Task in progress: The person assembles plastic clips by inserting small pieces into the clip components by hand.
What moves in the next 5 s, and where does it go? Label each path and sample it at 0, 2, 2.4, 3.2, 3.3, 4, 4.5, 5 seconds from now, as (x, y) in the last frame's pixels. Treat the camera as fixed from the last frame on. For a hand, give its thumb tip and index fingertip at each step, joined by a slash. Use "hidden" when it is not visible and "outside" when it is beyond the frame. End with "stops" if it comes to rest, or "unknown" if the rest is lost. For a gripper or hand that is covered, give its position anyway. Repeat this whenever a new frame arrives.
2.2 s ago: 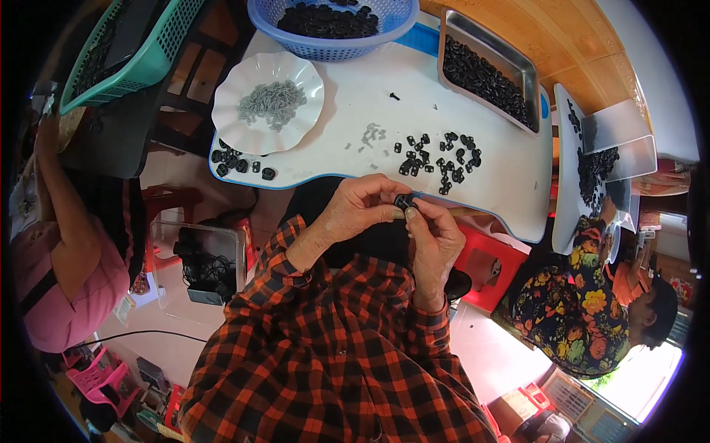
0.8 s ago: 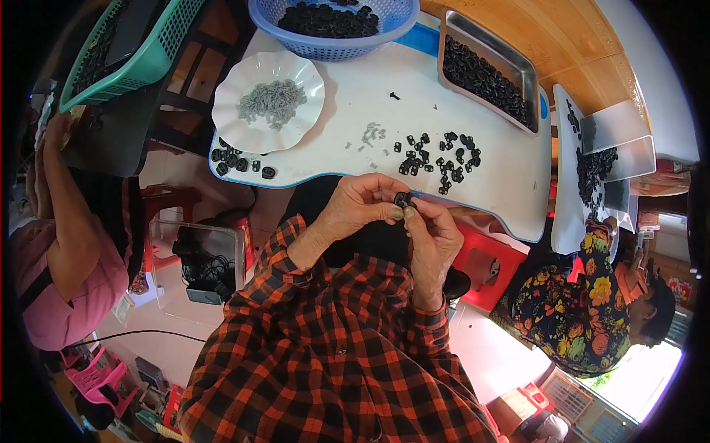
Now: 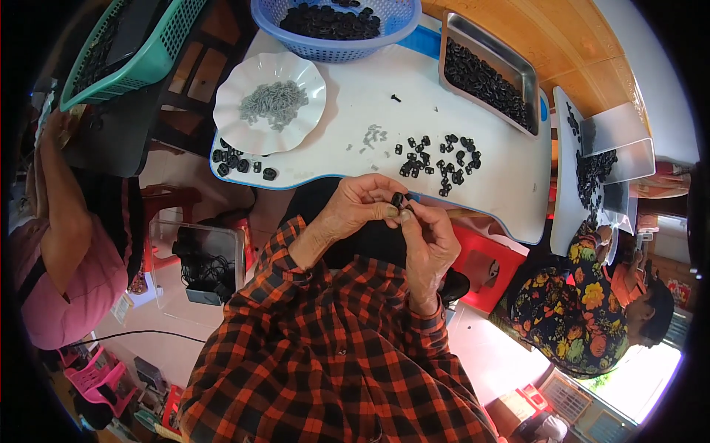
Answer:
black plastic clip housing: (398, 199) (400, 214) stops
left hand: (394, 208)/(404, 190) (399, 224)/(405, 205) (399, 229)/(406, 211) stops
right hand: (408, 213)/(412, 205) (410, 218)/(407, 213) (410, 221)/(408, 221) (406, 221)/(407, 221) (406, 221)/(408, 220) (403, 221)/(406, 219) (404, 221)/(410, 224) (412, 216)/(407, 215)

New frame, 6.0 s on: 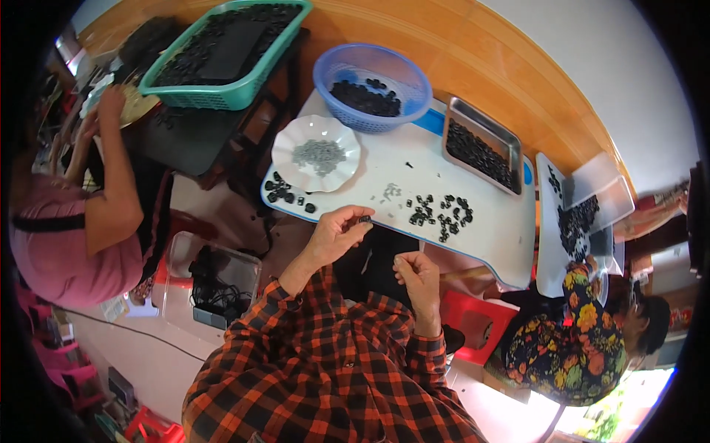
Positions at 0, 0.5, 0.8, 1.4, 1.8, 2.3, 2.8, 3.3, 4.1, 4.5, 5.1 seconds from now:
black plastic clip housing: (365, 219) (306, 165) (306, 165) (307, 163) (309, 162) (310, 160) hidden hidden hidden hidden hidden
left hand: (369, 226)/(372, 215) (319, 201)/(312, 189) (300, 181)/(298, 177) (310, 172)/(304, 163) (311, 167)/(306, 160) (307, 154)/(311, 149) (357, 96)/(356, 97) (365, 125)/(365, 120) (379, 260)/(384, 243) (374, 262)/(380, 247) (396, 249)/(406, 235)
right hand: (398, 258)/(398, 259) (397, 263)/(398, 264) (403, 266)/(404, 267) (406, 270)/(409, 271) (405, 270)/(408, 271) (396, 268)/(399, 265) (382, 262)/(383, 261) (376, 264)/(379, 261) (409, 274)/(410, 270) (437, 247)/(445, 245) (461, 222)/(479, 213)

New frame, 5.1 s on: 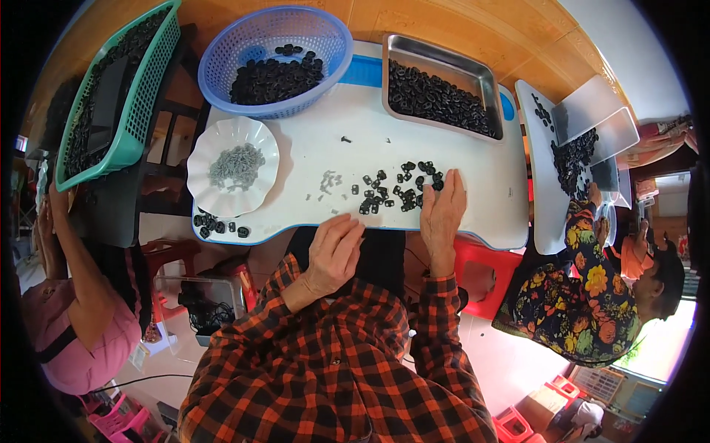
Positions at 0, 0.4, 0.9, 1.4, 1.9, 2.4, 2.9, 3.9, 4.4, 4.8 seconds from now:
pile of small black clip parts: (401, 186) (388, 182) (382, 186) (396, 180) (383, 183) (394, 182) (398, 184) (391, 180) stops
left hand: (357, 241)/(361, 226) (375, 224)/(377, 204) (352, 243)/(360, 229) (350, 248)/(352, 238) stops
right hand: (432, 188)/(453, 172) (404, 184)/(414, 162) (403, 182)/(409, 160) (361, 194)/(356, 183) (376, 201)/(391, 173) (395, 200)/(427, 172) (418, 209)/(426, 196) (395, 209)/(399, 209) (354, 212)/(356, 207) (373, 198)/(375, 196)

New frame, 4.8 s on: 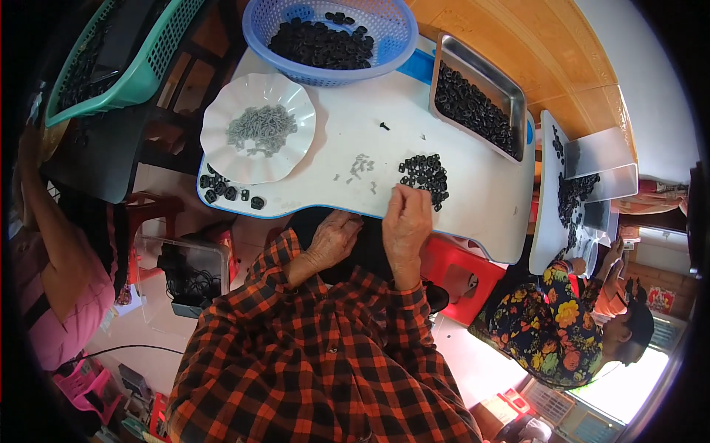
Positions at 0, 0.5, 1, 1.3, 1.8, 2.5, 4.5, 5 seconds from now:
small black clip insert: hidden hidden (411, 195) (378, 230) (367, 229) hidden (403, 191) (427, 203)
left hand: (356, 232)/(359, 224) (356, 231)/(357, 224) (361, 232)/(363, 226) (370, 233)/(375, 226) (364, 230)/(367, 232) (357, 223)/(360, 233) (346, 170)/(346, 165) (328, 183)/(329, 179)
right hand: (399, 191)/(402, 189) (402, 181)/(407, 177) (411, 202)/(410, 206) (387, 228)/(388, 232) (373, 235)/(375, 231) (371, 238)/(370, 229) (399, 195)/(399, 190) (430, 208)/(429, 203)

